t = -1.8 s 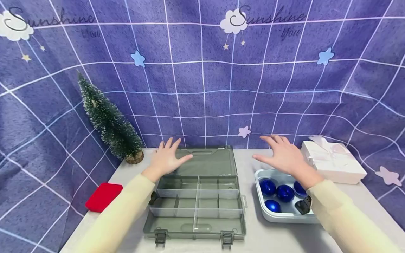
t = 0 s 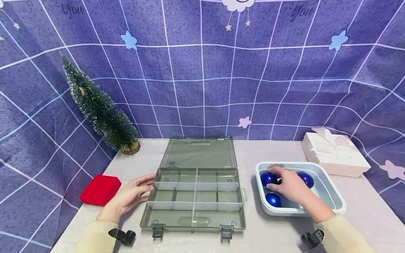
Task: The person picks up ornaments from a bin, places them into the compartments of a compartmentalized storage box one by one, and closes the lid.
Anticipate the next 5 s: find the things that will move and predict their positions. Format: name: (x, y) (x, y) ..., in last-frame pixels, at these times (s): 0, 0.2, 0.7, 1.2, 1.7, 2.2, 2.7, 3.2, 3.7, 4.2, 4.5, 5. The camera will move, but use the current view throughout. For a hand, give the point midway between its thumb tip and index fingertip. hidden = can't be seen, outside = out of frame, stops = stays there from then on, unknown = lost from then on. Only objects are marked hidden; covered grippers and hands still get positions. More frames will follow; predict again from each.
shiny blue ball ornament: (268, 179) (270, 175) (260, 167) (225, 167) (194, 172) (182, 174) (180, 178) (189, 178) stops
right hand: (262, 179) (264, 174) (257, 167) (221, 167) (190, 172) (178, 173) (177, 174) (188, 168) (220, 164) (267, 177) (270, 190) (265, 198)

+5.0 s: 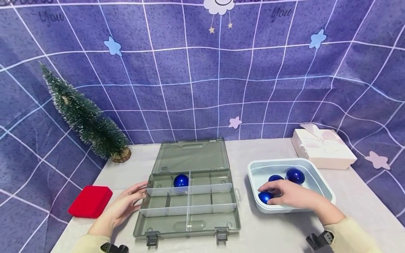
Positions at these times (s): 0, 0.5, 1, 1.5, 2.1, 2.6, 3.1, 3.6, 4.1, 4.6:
satin blue ball ornament: (266, 197) (266, 193) (256, 174) (228, 169) (205, 175) (203, 177) stops
right hand: (257, 197) (259, 190) (252, 171) (224, 167) (200, 173) (199, 174) (202, 173) (224, 165) (257, 161) (270, 170)

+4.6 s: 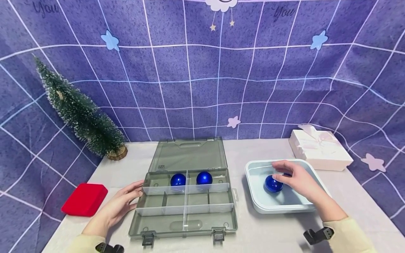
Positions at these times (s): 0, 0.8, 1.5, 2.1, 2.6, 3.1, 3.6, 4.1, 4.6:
shiny blue ball ornament: (273, 184) (272, 181) (255, 170) (226, 175) (203, 180) (181, 181) (162, 187) (154, 194) (151, 197)
right hand: (268, 171) (266, 178) (252, 167) (222, 174) (198, 179) (176, 180) (157, 185) (148, 192) (145, 195)

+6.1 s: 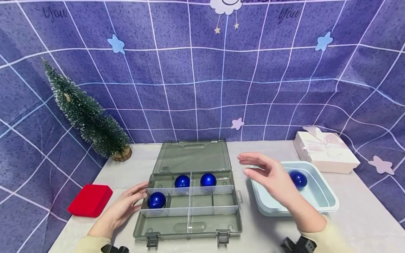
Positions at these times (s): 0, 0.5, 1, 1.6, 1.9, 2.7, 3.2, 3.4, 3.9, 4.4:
shiny blue ball ornament: (297, 180) (297, 180) (297, 180) (297, 180) (294, 180) (288, 173) (273, 167) (262, 168) (238, 170) (209, 175)
right hand: (238, 163) (273, 162) (293, 166) (291, 173) (290, 176) (284, 171) (271, 165) (260, 165) (235, 168) (207, 173)

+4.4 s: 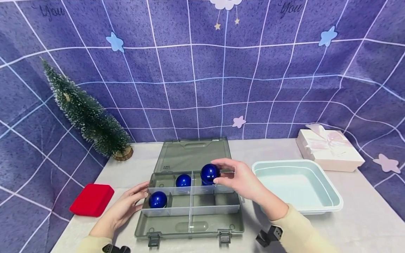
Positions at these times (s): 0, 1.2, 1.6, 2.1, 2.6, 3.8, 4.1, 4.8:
shiny blue ball ornament: (210, 174) (179, 196) (180, 197) (180, 200) stops
left hand: (144, 187) (144, 188) (144, 187) (144, 187) (144, 188) (148, 156) stops
right hand: (208, 172) (175, 194) (175, 195) (176, 194) (178, 193) (226, 139) (230, 145) (227, 152)

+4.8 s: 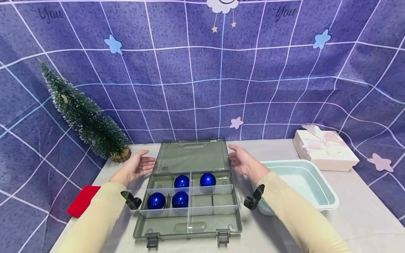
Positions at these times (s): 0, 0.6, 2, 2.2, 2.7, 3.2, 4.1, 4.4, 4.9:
translucent gray storage box lid: (192, 156) (191, 149) (186, 150) (186, 153) (186, 159) (186, 169) (189, 197) (189, 202) (190, 201)
left hand: (148, 156) (144, 151) (130, 149) (129, 151) (127, 158) (122, 174) (129, 213) (131, 219) (134, 215)
right hand: (225, 152) (225, 146) (233, 146) (235, 146) (234, 149) (236, 166) (238, 199) (237, 205) (236, 205)

